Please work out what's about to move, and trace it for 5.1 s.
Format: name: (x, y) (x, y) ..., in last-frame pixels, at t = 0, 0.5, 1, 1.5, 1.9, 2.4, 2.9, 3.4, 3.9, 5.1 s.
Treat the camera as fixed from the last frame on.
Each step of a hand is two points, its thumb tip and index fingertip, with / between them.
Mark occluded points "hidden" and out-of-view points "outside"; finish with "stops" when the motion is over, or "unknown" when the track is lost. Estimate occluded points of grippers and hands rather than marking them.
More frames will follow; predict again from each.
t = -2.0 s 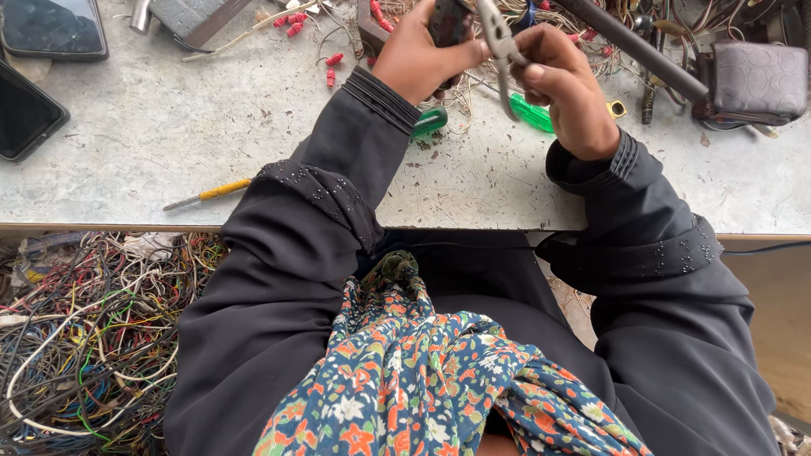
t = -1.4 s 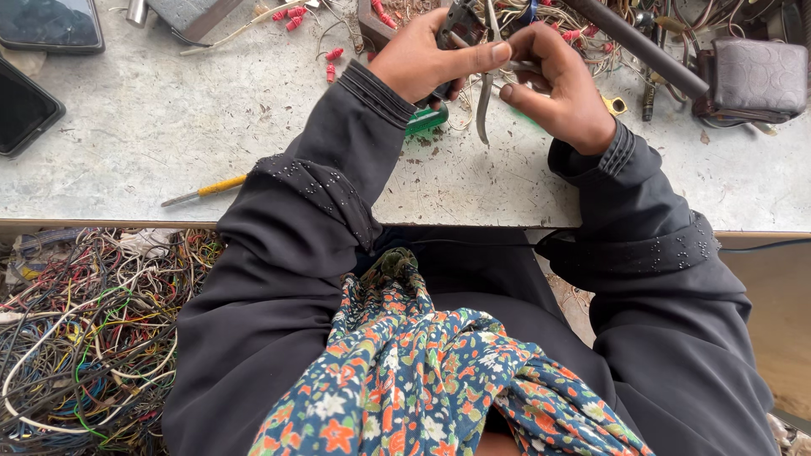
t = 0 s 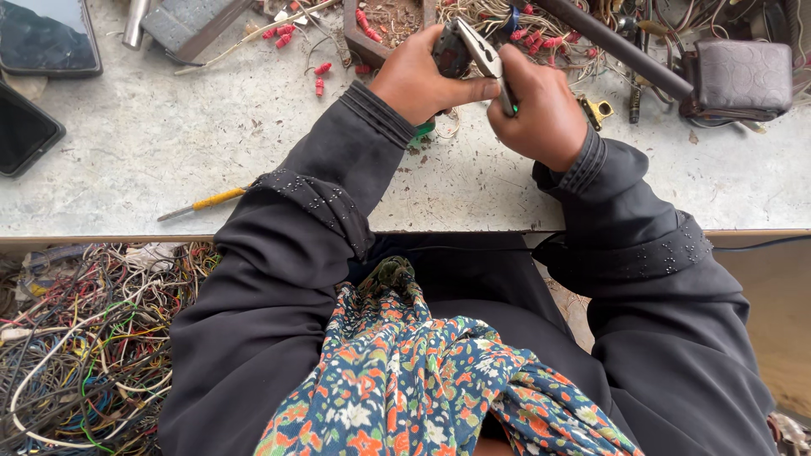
silver metal pliers: (492, 66) (497, 56) (499, 52) (480, 58) (473, 76) (475, 85) (495, 72) (485, 53) (488, 48) (484, 40)
black cylindrical electrical part: (451, 52) (449, 43) (440, 31) (432, 26) (442, 36) (456, 49) (462, 50) (445, 35) (444, 36) (438, 30)
left hand: (495, 91)/(479, 49) (489, 90)/(475, 34) (480, 62)/(455, 2) (467, 55)/(435, 1) (445, 57)/(435, 3) (448, 66)/(449, 5) (478, 87)/(460, 22) (479, 33)/(453, 20) (485, 73)/(452, 5) (460, 39)/outside
right hand: (495, 94)/(502, 77) (495, 131)/(484, 94) (519, 107)/(477, 56) (478, 125)/(473, 47) (482, 122)/(475, 56) (459, 131)/(483, 74) (498, 101)/(505, 66) (487, 74)/(509, 31) (502, 70)/(514, 50) (471, 65)/(503, 26)

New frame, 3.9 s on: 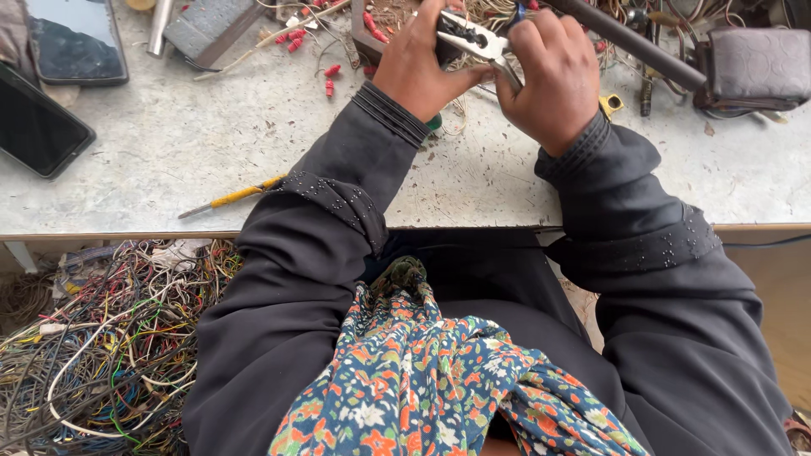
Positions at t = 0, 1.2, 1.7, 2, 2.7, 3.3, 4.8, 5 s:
silver metal pliers: (494, 48) (490, 40) (491, 38) (487, 51) (490, 67) stops
black cylindrical electrical part: (450, 38) (445, 33) (450, 30) (446, 45) (449, 44) (451, 53) stops
left hand: (491, 73)/(457, 8) (467, 40)/outside (475, 39)/outside (469, 50)/outside (470, 60)/(454, 23) (462, 71)/(449, 42) (456, 67)/(446, 30) (457, 69)/(447, 26)
right hand: (509, 70)/(520, 50) (477, 66)/(509, 26) (488, 60)/(492, 12) (484, 69)/(489, 19) (474, 83)/(488, 89) (475, 96)/(487, 115) (483, 98)/(483, 102) (482, 99)/(479, 109)

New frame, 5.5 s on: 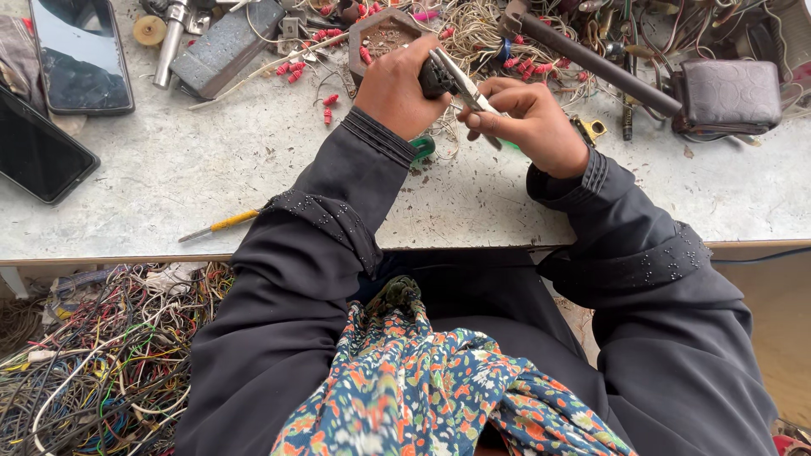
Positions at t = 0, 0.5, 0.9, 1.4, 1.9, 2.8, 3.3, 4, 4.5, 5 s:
silver metal pliers: (474, 96) (472, 91) (476, 97) (479, 87) (475, 80) (482, 78) (483, 83) (493, 101) (486, 92) (480, 96)
black cylindrical electrical part: (436, 77) (434, 70) (417, 58) (427, 80) (441, 81) (449, 83) (445, 84) (446, 90) (445, 76) (443, 83)
left hand: (445, 93)/(437, 52) (442, 89)/(435, 39) (445, 73)/(423, 54) (459, 96)/(451, 49) (473, 91)/(461, 63) (491, 112)/(464, 52) (482, 112)/(465, 67) (464, 119)/(457, 63) (454, 92)/(440, 48) (462, 93)/(444, 69)
right hand: (473, 122)/(464, 124) (481, 115)/(469, 126) (483, 129)/(467, 131) (474, 139)/(487, 122) (485, 118)/(483, 102) (496, 98)/(491, 54) (494, 104)/(495, 85) (496, 138)/(483, 133) (480, 136)/(474, 129) (473, 122)/(466, 104)

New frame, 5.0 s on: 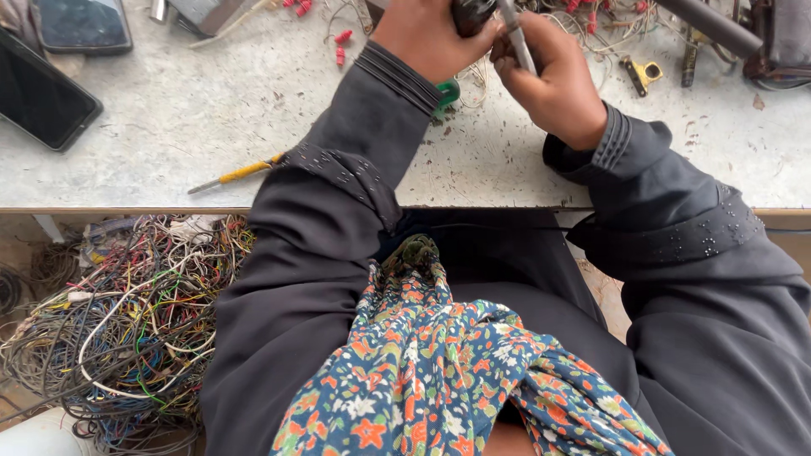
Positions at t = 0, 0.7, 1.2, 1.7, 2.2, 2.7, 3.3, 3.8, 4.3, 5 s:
silver metal pliers: (514, 32) (520, 18) (507, 17) (493, 29) (493, 59) (497, 60) (510, 44) (509, 65) (519, 65) (507, 53)
black cylindrical electrical part: (471, 15) (469, 10) outside (439, 4) (447, 32) (455, 30) (459, 27) (471, 46) (474, 48) (476, 37)
left hand: (493, 28)/outside (480, 31)/outside (447, 2)/outside (481, 13)/(450, 15) (463, 80)/(465, 40) (460, 49)/(468, 2) (487, 59)/outside (505, 100)/(486, 36) (497, 102)/(512, 32) (509, 71)/(515, 11)
right hand: (504, 64)/(497, 42) (504, 62)/(514, 27) (506, 80)/(515, 30) (477, 102)/(513, 38) (504, 109)/(503, 45) (471, 128)/(521, 68) (512, 66)/(529, 45) (505, 91)/(511, 43) (514, 85)/(529, 50) (505, 77)/(516, 49)

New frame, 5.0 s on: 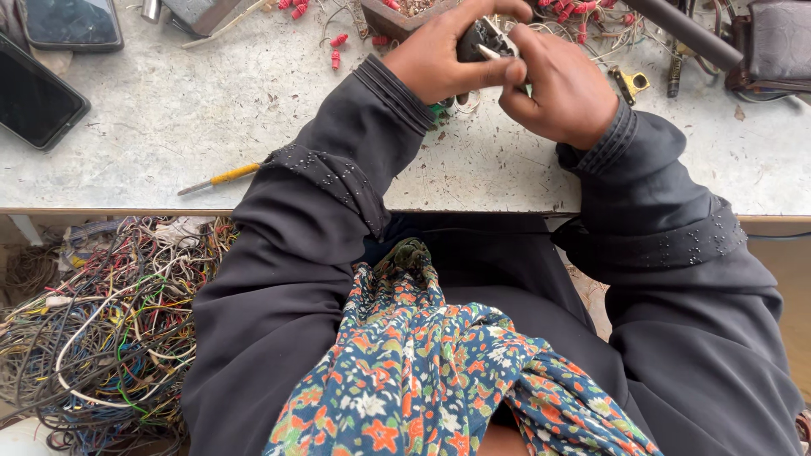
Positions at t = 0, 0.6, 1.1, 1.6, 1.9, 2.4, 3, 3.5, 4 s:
silver metal pliers: (511, 58) (512, 31) (509, 32) (512, 40) (521, 33) (515, 14) (493, 40) (486, 22) (512, 26)
black cylindrical electrical part: (482, 42) (466, 26) (473, 37) (463, 34) (465, 27) (466, 18) (458, 26) (453, 22) (463, 18)
left hand: (514, 76)/(520, 17) (506, 33)/outside (516, 62)/outside (510, 45)/outside (510, 79)/(471, 7) (496, 33)/outside (483, 44)/(456, 24) (507, 32)/(482, 8) (499, 14)/outside
right hand: (509, 82)/(520, 54) (512, 63)/(539, 12) (527, 40)/outside (511, 60)/(505, 2) (533, 53)/(512, 6) (531, 37)/outside (497, 67)/(485, 11) (504, 52)/(492, 7) (510, 58)/outside

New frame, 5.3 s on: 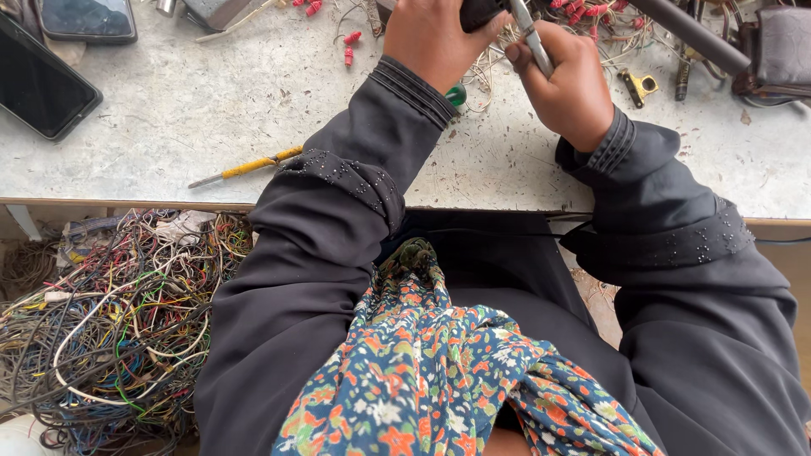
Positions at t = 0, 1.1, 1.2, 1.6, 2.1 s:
silver metal pliers: (530, 32) (534, 33) (535, 31) (500, 48) (511, 53)
black cylindrical electrical part: (480, 14) (464, 31) (465, 31) (461, 45) (465, 34)
left hand: (508, 17)/outside (504, 17)/(504, 24) (508, 16)/(507, 24) (492, 13)/(499, 19) (495, 58)/(497, 52)
right hand: (509, 45)/(524, 59) (522, 50)/(561, 3) (519, 55)/(554, 23) (538, 78)/(547, 31) (509, 94)/(538, 42)

